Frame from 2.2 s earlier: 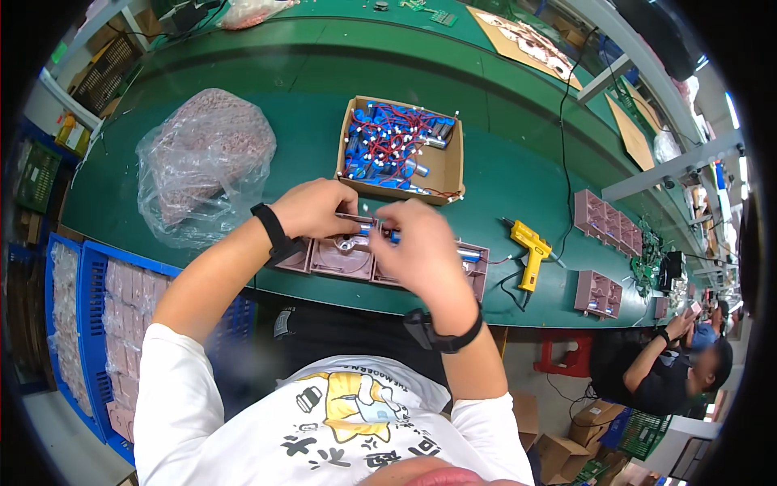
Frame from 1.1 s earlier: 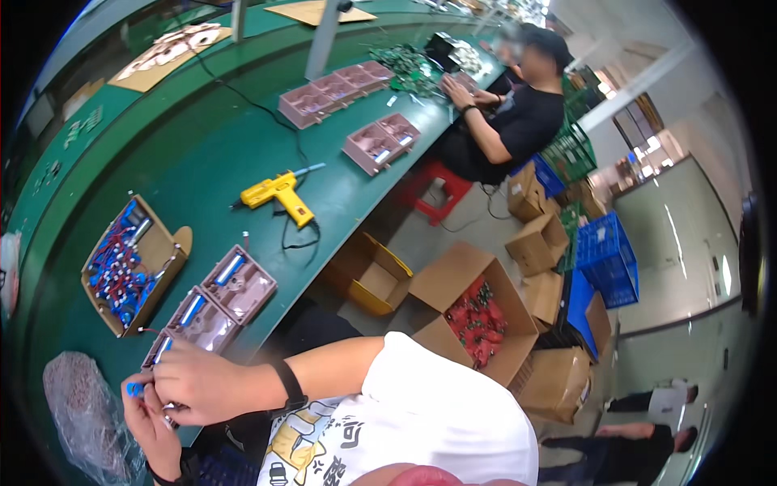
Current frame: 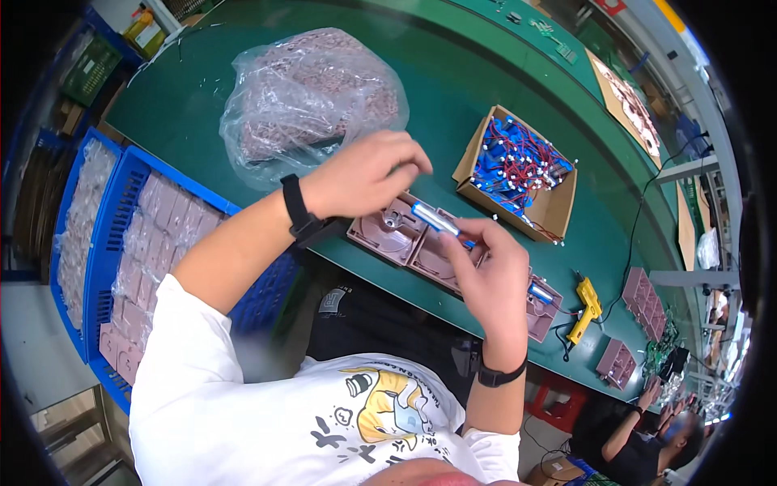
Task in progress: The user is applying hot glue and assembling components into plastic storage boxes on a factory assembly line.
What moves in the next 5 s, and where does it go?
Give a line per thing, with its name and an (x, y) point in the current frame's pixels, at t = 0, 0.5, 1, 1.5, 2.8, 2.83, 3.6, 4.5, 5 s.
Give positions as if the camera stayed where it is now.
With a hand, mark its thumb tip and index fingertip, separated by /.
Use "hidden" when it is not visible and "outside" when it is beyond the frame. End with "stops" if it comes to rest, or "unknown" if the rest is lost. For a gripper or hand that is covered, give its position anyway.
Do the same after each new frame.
blue and silver battery with wire: (435, 220) (406, 206) (405, 209) (412, 211) (408, 206) stops
left hand: (418, 180)/(423, 172) (388, 184)/(402, 187) (395, 196)/(404, 193) (410, 214)/(417, 202) (544, 303)/(554, 294) (547, 302)/(556, 290) (517, 330)/(542, 278) (495, 326)/(540, 283) (496, 326)/(540, 283)
right hand: (444, 242)/(453, 229) (415, 215)/(429, 206) (415, 212)/(430, 208) (433, 235)/(435, 227) (567, 322)/(572, 336) (567, 322)/(571, 336) (572, 336)/(577, 338) (577, 328)/(582, 331) (577, 323)/(583, 328)

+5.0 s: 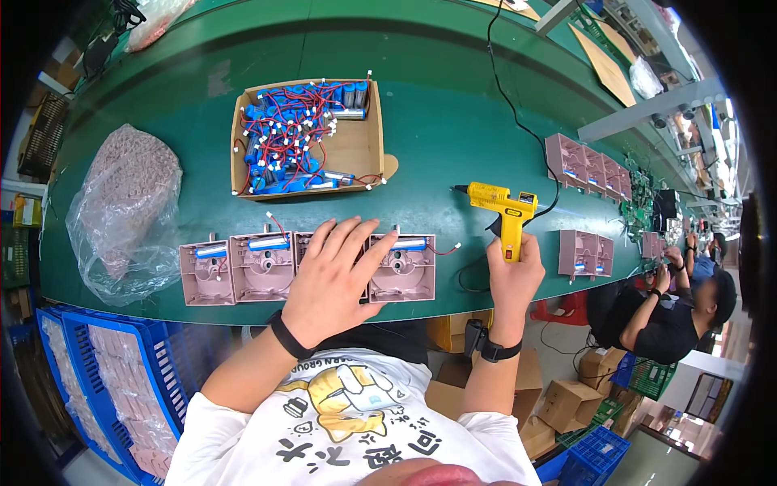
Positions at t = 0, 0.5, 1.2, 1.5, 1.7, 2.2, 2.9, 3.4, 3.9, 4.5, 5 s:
yellow hot glue gun: (509, 207) (499, 212) (543, 242) (552, 267) (541, 263) (474, 213) (563, 318) (509, 266) (511, 260) (492, 223) (523, 266)
right hand: (497, 240)/(510, 240) (490, 246)/(502, 246) (513, 266)/(523, 262) (501, 275)/(513, 252) (512, 285)/(496, 251) (420, 258)/(382, 215) (530, 313)/(535, 294) (491, 266)/(488, 250) (483, 264)/(489, 246) (457, 227)/(471, 201) (507, 266)/(511, 251)

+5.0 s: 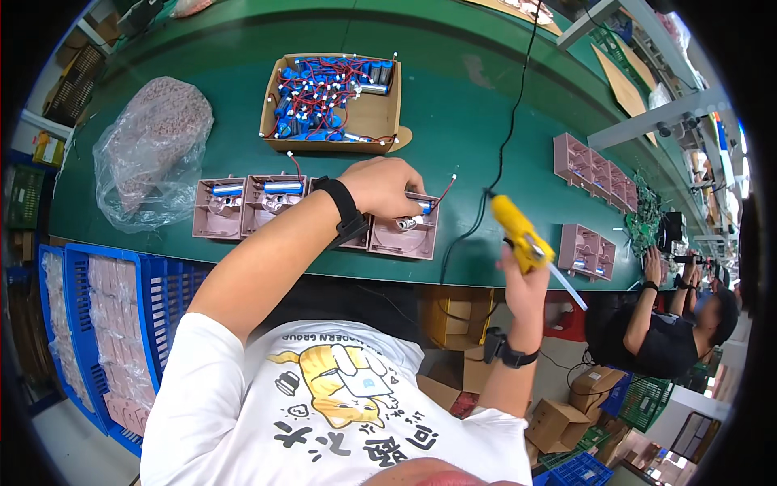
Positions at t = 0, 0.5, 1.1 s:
yellow hot glue gun: (522, 236) (509, 294) (475, 252)
left hand: (419, 210)/(417, 199) (419, 213)/(421, 199) (394, 206)/(411, 197)
right hand: (508, 247)/(514, 234) (485, 290)/(495, 278) (462, 265)/(465, 250)

